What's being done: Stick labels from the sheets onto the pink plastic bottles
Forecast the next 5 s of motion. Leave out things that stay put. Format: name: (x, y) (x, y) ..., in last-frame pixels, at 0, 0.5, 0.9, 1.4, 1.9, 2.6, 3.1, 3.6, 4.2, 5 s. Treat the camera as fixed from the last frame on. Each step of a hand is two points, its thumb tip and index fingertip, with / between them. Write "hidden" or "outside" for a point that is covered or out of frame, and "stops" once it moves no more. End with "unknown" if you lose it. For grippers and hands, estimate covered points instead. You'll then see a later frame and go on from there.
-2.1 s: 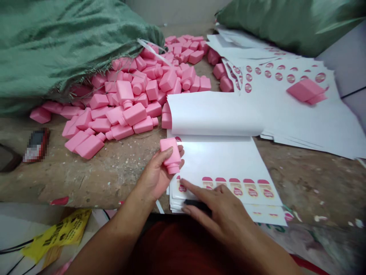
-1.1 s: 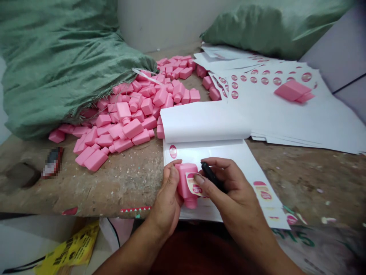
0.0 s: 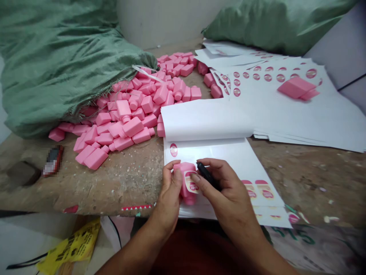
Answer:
pink plastic bottle: (188, 182) (187, 184) (190, 186) (129, 226) (137, 254) (105, 244) hidden hidden hidden hidden
pink plastic bottle: (97, 158) (97, 158) (97, 158) (97, 158) (97, 158) (97, 158) (97, 158) (95, 159) (138, 164) (187, 170)
black pen-like tool: (208, 176) (219, 176) (211, 169) (216, 174) (165, 233) (183, 223) (216, 207) (250, 190) (280, 178) (228, 188)
pink and cream label: (192, 182) (189, 181) (192, 186) (131, 226) (140, 251) hidden hidden hidden hidden hidden
left hand: (179, 168)/(179, 163) (189, 172)/(182, 164) (210, 202)/(186, 167) (131, 225)/(138, 202) (140, 247)/(148, 221) (111, 251)/(116, 228) (113, 250)/(124, 227) (101, 163)/(96, 155) (132, 159)/(126, 147) (190, 164)/(188, 157)
right hand: (194, 173)/(197, 165) (201, 171)/(207, 176) (193, 169)/(197, 170) (199, 181)/(203, 176) (144, 238)/(147, 232) (164, 230)/(167, 226) unknown

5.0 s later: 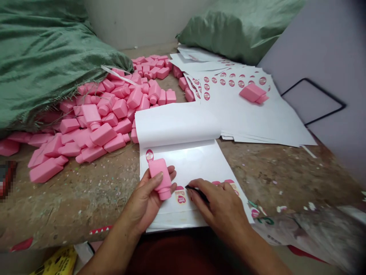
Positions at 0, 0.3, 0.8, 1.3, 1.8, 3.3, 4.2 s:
pink plastic bottle: (161, 177) (161, 178) (160, 177) (160, 176) (158, 177) (170, 197) (166, 216)
black pen-like tool: (198, 192) (196, 192) (196, 191) (196, 191) (202, 225) (194, 185) (198, 186)
pink and cream label: (180, 195) (180, 195) (180, 195) (180, 195) (173, 205) (173, 195) (167, 206)
left hand: (162, 172)/(162, 163) (162, 171)/(163, 164) (160, 170)/(162, 164) (161, 171)/(162, 164) (159, 170)/(161, 164) (157, 179)/(164, 172) (179, 235)/(166, 186)
right hand: (193, 187)/(189, 189) (191, 186)/(188, 189) (190, 187)/(189, 189) (189, 186)/(188, 189) (188, 224)/(177, 203) (179, 184)/(181, 182) (178, 184)/(180, 185)

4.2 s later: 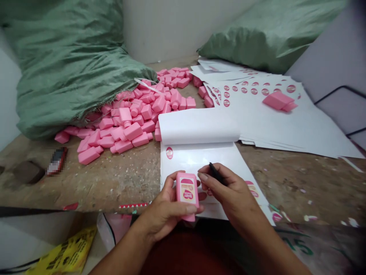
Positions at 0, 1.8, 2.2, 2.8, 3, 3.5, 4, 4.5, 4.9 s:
pink plastic bottle: (90, 155) (87, 157) (89, 153) (182, 176) (190, 178) (191, 177) (190, 178) (191, 178) (186, 176)
black pen-like tool: (217, 175) hidden (277, 187) (238, 191) (227, 188) (225, 186) (226, 186) stops
left hand: (199, 207)/(186, 175) (90, 162)/(86, 154) (87, 156)/(84, 150) (189, 167)/(185, 159) (200, 170)/(192, 161) (200, 172)/(194, 164) (199, 171)/(194, 164) (201, 173)/(195, 164) (192, 167)/(189, 161)

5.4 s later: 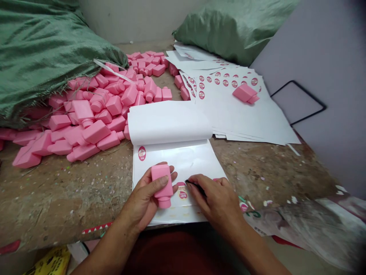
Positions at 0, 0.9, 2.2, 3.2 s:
pink plastic bottle: (162, 184) (165, 189) (172, 200) (170, 211)
black pen-like tool: (198, 188) (228, 196) (193, 195) (203, 189)
pink and cream label: (182, 191) (203, 204) (176, 205) (171, 210)
left hand: (168, 175)/(165, 164) (168, 176)/(166, 164) (171, 185)/(172, 171) (173, 196)/(171, 179)
right hand: (192, 182)/(189, 184) (201, 190)/(204, 196) (181, 191)/(179, 182) (181, 190)/(176, 187)

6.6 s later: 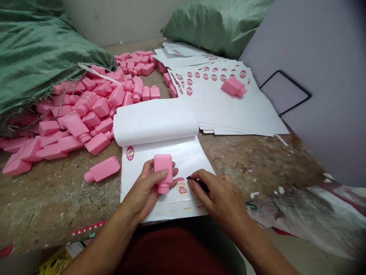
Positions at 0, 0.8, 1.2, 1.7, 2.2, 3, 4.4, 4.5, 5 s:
pink plastic bottle: (163, 172) (161, 173) (158, 171) (155, 173) (161, 187) (158, 193) outside outside hidden
black pen-like tool: (200, 184) (199, 183) (199, 184) (200, 217) (214, 185) (186, 179) (192, 174) (194, 175) (205, 180)
pink and cream label: (182, 186) (182, 186) (182, 186) (177, 191) (187, 193) (167, 188) hidden hidden hidden
left hand: (168, 168)/(164, 160) (167, 170)/(165, 161) (161, 166)/(162, 159) (159, 168)/(161, 158) (170, 181)/(163, 162) (148, 166)/(162, 167) outside/(91, 242) outside/(82, 254) (75, 182)/(82, 169)
right hand: (193, 179)/(192, 182) (191, 178)/(191, 182) (191, 180)/(190, 182) (188, 213)/(179, 190) (192, 183)/(198, 174) (171, 178)/(177, 165) (176, 177)/(177, 174) unknown

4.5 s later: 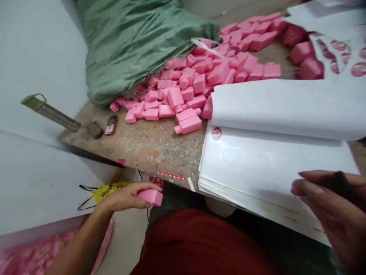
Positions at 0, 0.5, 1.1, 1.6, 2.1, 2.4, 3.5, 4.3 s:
pink plastic bottle: (189, 125) (189, 125) (253, 145) (309, 174) (309, 174) (301, 170) (287, 165) (303, 184)
pink and cream label: (330, 200) (330, 200) (330, 200) (330, 200) (330, 200) (330, 200) (328, 200) (341, 189)
left hand: (151, 199)/(162, 188) (177, 135)/(182, 127) (287, 148)/(256, 130) (356, 176)/(322, 160) (355, 175)/(321, 160) (342, 170)/(317, 156) (315, 157)/(300, 149) (280, 147)/(308, 155)

